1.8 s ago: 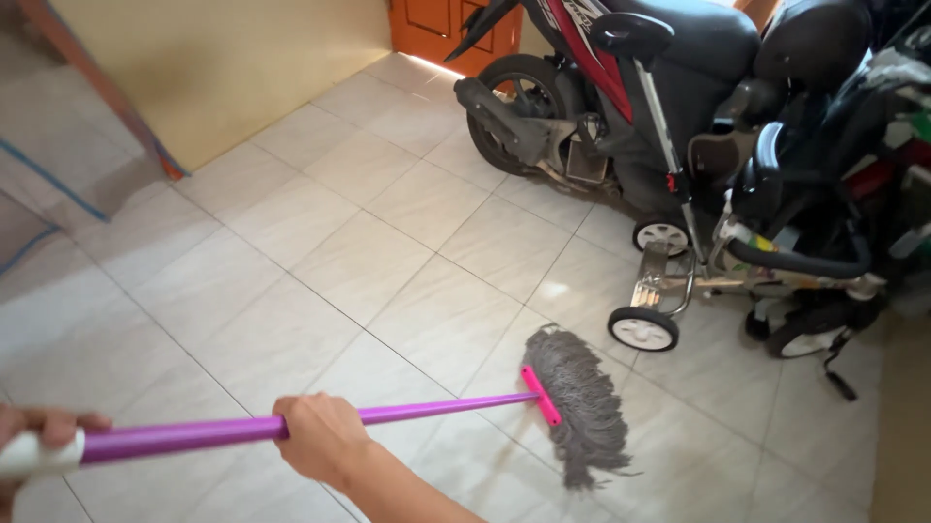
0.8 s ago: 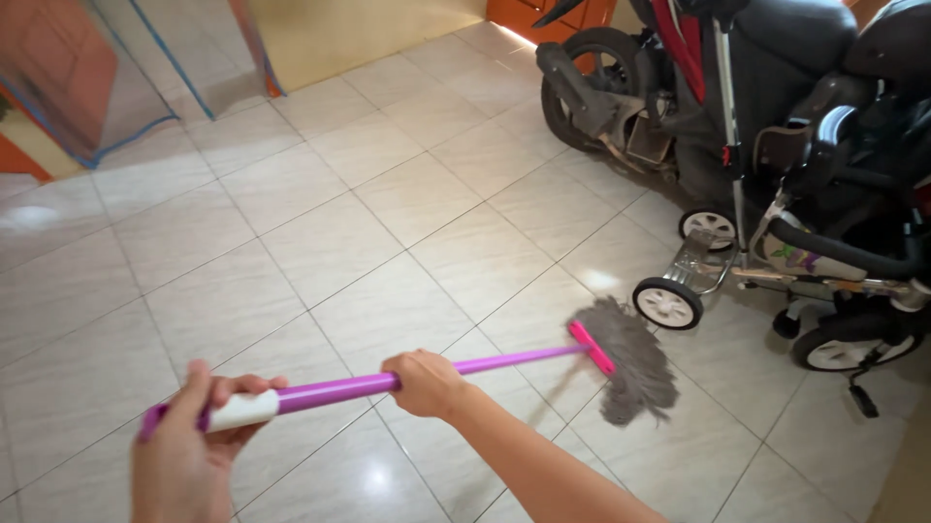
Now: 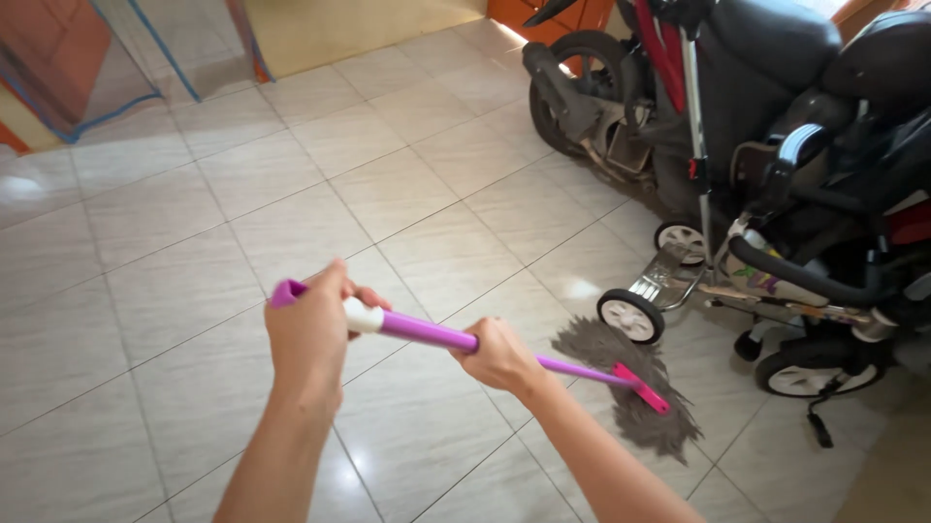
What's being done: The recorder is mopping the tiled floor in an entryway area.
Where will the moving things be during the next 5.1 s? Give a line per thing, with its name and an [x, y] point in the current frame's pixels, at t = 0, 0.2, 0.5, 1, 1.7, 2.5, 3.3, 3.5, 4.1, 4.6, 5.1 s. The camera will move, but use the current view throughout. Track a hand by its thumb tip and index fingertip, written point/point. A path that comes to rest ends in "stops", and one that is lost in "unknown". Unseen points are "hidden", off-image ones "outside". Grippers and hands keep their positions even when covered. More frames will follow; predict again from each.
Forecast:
purple-handled mop with gray strings: [550, 363] [526, 373] [433, 328] [446, 312] [376, 334] [410, 384] [265, 358] [292, 366] [555, 400] [653, 333] [636, 324]
left hand: [334, 261]/[341, 292] [300, 285]/[308, 321] [163, 285]/[174, 320] [207, 265]/[211, 294] [97, 314]/[98, 365] [134, 332]/[122, 370] outside outside [336, 351]/[334, 383] [527, 378]/[542, 407] [508, 356]/[524, 373]
right hand: [451, 346]/[461, 355] [433, 359]/[446, 369] [360, 333]/[368, 345] [378, 318]/[387, 329] [327, 339]/[337, 348] [340, 382]/[346, 396] [202, 399]/[217, 406] [212, 393]/[221, 401] [476, 399]/[477, 404] [603, 368]/[606, 368] [579, 351]/[597, 355]

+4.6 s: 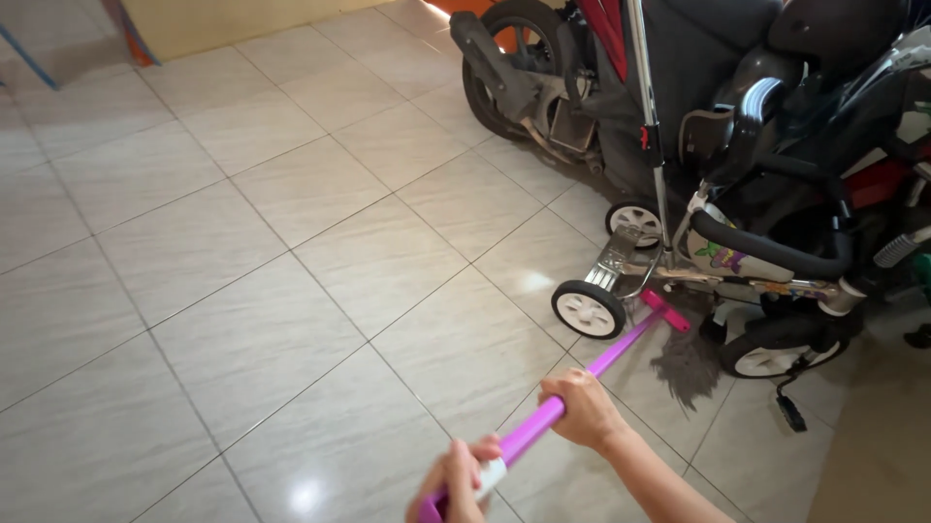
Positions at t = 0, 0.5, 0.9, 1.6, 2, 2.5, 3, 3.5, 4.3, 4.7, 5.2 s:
purple-handled mop with gray strings: [599, 365] [580, 352] [568, 347] [589, 379] [652, 319] [585, 357] [590, 336] [625, 336] [481, 477] [736, 490] [431, 465]
left hand: [450, 442]/[471, 478] [430, 409]/[451, 428] [390, 396]/[408, 406] [416, 482]/[435, 513] [566, 344]/[576, 357] [446, 400]/[473, 431] [467, 372]/[491, 395] [553, 417]/[564, 431] [94, 394]/[90, 442] [574, 482]/[592, 517] outside
right hand: [546, 407]/[550, 407] [520, 384]/[540, 388] [509, 386]/[514, 382] [528, 421]/[540, 426] [608, 356]/[612, 348] [536, 387]/[546, 388] [549, 368]/[557, 361] [580, 384]/[592, 373] [373, 461]/[392, 460] [648, 496]/[657, 496] [303, 452]/[328, 453]

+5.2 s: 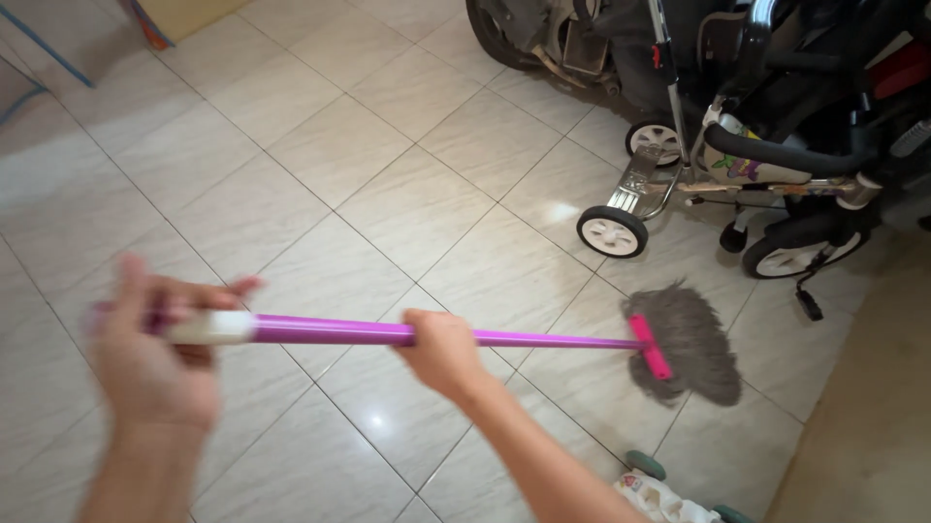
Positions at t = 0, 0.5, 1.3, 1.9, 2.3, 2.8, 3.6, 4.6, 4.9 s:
purple-handled mop with gray strings: [495, 338] [678, 352] [452, 343] [615, 328] [701, 364] [354, 316] [637, 377] [111, 306] [159, 291]
left hand: [132, 263]/[174, 317] [478, 295]/[506, 334] [3, 250]/[30, 317] [369, 183]/[364, 226] [542, 299]/[543, 336] outside [481, 235]/[491, 286] unknown
right hand: [393, 345]/[412, 344] [574, 347]/[587, 349] [335, 343]/[352, 341] [508, 299]/[512, 304] [609, 358]/[619, 360] [268, 306]/[284, 306] [559, 345]/[564, 350] outside [25, 315]/[41, 312]

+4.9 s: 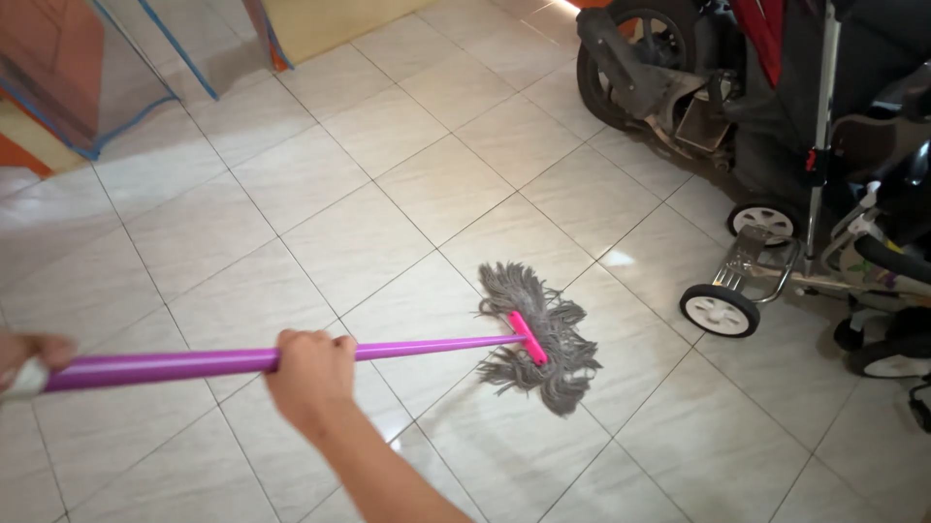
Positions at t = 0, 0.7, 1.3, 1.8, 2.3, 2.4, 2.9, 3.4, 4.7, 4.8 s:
purple-handled mop with gray strings: [381, 350] [590, 378] [117, 517] [209, 395] [482, 228] [519, 225] [381, 269] [21, 396] [297, 265] [232, 309]
right hand: [271, 367]/[283, 364] [504, 378]/[511, 379] outside [86, 474]/[112, 464] [436, 280]/[446, 273] [484, 273]/[491, 268] [364, 299]/[347, 292] outside [258, 332]/[256, 324] [178, 381]/[177, 371]

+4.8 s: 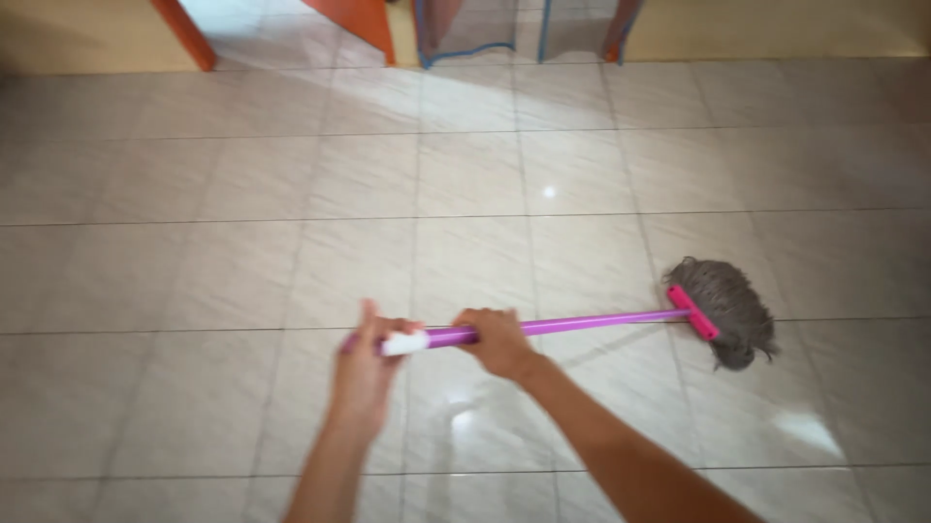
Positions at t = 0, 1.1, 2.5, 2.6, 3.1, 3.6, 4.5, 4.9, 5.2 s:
purple-handled mop with gray strings: [550, 325] [685, 303] [571, 353] [643, 347] [752, 354] [438, 379] [708, 338] [561, 364] [404, 391]
left hand: [367, 307]/[393, 337] [591, 286]/[608, 315] [360, 334]/[376, 370] [478, 335]/[495, 360] [636, 367]/[650, 379] [149, 333]/[179, 379] [630, 289]/[639, 321] [417, 317]/[429, 354] [171, 325]/[183, 382]
right hand: [456, 343]/[457, 333] [600, 325]/[611, 323] [472, 372]/[483, 376] [549, 364]/[562, 369] [658, 378]/[663, 374] [308, 397]/[337, 392] [615, 328]/[628, 324] [463, 351]/[484, 330] [291, 388]/[323, 382]

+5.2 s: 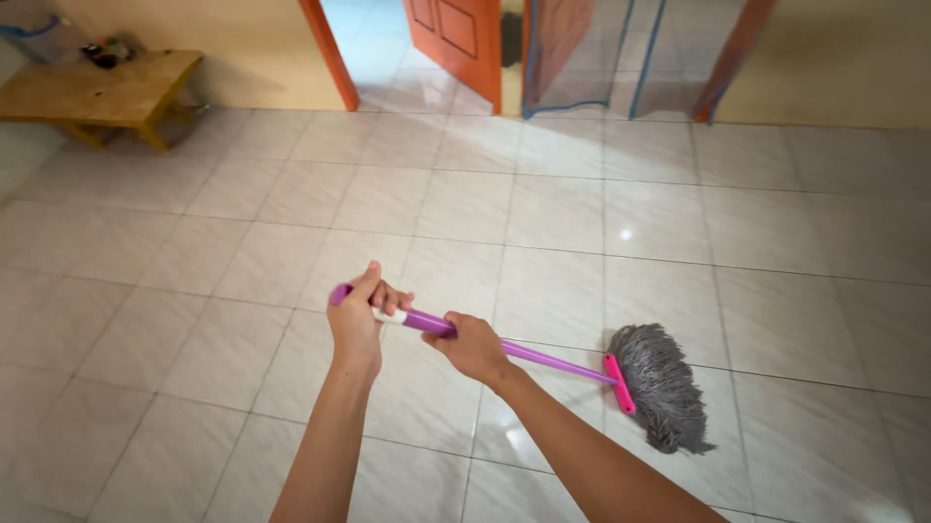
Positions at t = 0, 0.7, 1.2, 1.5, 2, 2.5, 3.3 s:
purple-handled mop with gray strings: [518, 352] [701, 343] [880, 428] [770, 402] [566, 313] [766, 411] [759, 465]
left hand: [376, 262]/[377, 302] [583, 223]/[576, 254] [761, 365]/[760, 392] [637, 335]/[640, 362] [442, 196]/[435, 225] [638, 304]/[632, 335] [641, 358]/[642, 397]
right hand: [427, 336]/[448, 339] [597, 302]/[612, 313] [764, 415]/[773, 417] [665, 393]/[671, 391] [479, 283]/[494, 290] [659, 374]/[674, 381] [653, 426]/[662, 423]

